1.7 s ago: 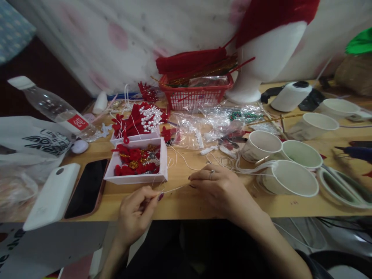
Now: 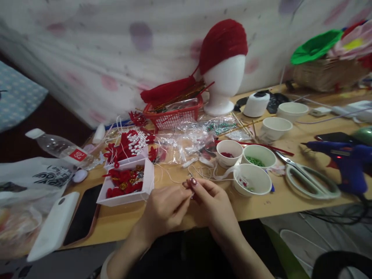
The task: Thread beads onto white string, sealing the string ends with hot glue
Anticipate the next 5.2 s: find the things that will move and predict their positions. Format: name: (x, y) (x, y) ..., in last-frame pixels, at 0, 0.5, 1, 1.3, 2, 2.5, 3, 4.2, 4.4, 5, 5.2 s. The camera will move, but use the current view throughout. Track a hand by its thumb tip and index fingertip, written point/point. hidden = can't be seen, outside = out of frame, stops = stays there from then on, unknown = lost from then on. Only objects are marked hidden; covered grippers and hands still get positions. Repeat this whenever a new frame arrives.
thin white string: (191, 182) (193, 184) (192, 183) (174, 198) (173, 197) (174, 199) (178, 200) (174, 198) (179, 197) (183, 182) (184, 182)
small silver bead fitting: hidden hidden hidden hidden hidden hidden hidden (183, 142) (183, 178) stops
left hand: (187, 194)/(192, 198) (191, 182)/(192, 179) (191, 181)/(192, 183) (165, 163)/(167, 161) (166, 135)/(171, 133) (187, 141)/(199, 139) (197, 161)/(198, 166) (183, 139)/(182, 153) (183, 169)/(183, 183) (184, 174)/(187, 177) (184, 175)/(187, 177)
right hand: (191, 181)/(186, 182) (193, 187)/(187, 186) (195, 186)/(189, 185) (190, 189)/(185, 190) (191, 194)/(184, 196) (191, 196)/(183, 198) (194, 192)/(187, 194) (191, 194)/(186, 196) (190, 194)/(188, 199) (185, 184)/(184, 192) (184, 184)/(185, 193)

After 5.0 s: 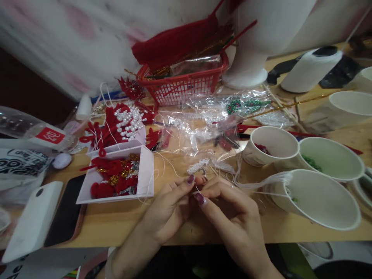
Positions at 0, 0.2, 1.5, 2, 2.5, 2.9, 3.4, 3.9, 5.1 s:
thin white string: (197, 191) (198, 190) (200, 192) (200, 193) (203, 196) (204, 200) (206, 215) (207, 216) (205, 209)
small silver bead fitting: (195, 184) (194, 185) (199, 189) (199, 190) (202, 193) (204, 198) hidden hidden hidden
left hand: (199, 181)/(201, 181) (199, 181)/(201, 182) (203, 186)/(205, 188) (199, 185)/(203, 193) (205, 189)/(207, 191) (206, 193)/(209, 196) (203, 203)/(212, 207) (205, 204)/(213, 209) (203, 197)/(211, 203)
right hand: (200, 195)/(199, 209) (199, 195)/(200, 209) (202, 196)/(207, 211) (200, 198)/(202, 209) (203, 198)/(203, 213) (203, 203)/(203, 219) (210, 216)/(216, 232) (211, 223)/(215, 230) (206, 210)/(204, 215)

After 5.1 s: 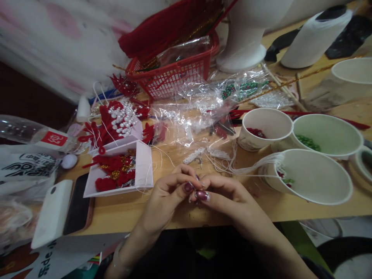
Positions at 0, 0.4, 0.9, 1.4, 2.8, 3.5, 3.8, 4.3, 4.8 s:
thin white string: (195, 194) (196, 194) (194, 189) (193, 191) (149, 211) (181, 204) (206, 194) (208, 195) (191, 205)
small silver bead fitting: hidden hidden (194, 188) hidden (202, 220) hidden hidden hidden hidden
left hand: (193, 183)/(201, 188) (194, 184)/(202, 188) (194, 181)/(196, 182) (192, 184)/(195, 189) (74, 188)/(111, 187) (136, 190)/(141, 192) (174, 184)/(173, 194) (178, 185)/(172, 197) (87, 165)/(89, 186)
right hand: (195, 194)/(194, 199) (197, 194)/(197, 200) (195, 193)/(194, 200) (192, 194)/(192, 201) (219, 234)/(218, 230) unknown

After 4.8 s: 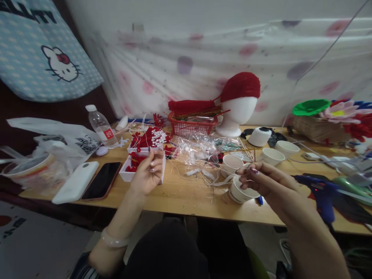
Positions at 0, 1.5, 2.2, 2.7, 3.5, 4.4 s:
thin white string: (201, 169) (195, 168) (186, 172) (186, 174) (191, 175) (193, 179)
small silver bead fitting: (251, 167) hidden hidden hidden (192, 165) hidden
left hand: (157, 147)/(158, 154) (207, 143)/(193, 148) (184, 141)/(180, 142) (185, 152)/(185, 154) (185, 159)/(184, 158) (193, 170)/(193, 169)
right hand: (249, 168)/(245, 171) (197, 146)/(193, 145) (197, 155)/(196, 164) (193, 158)/(191, 166) (194, 165)/(194, 166) (191, 173)/(189, 176)

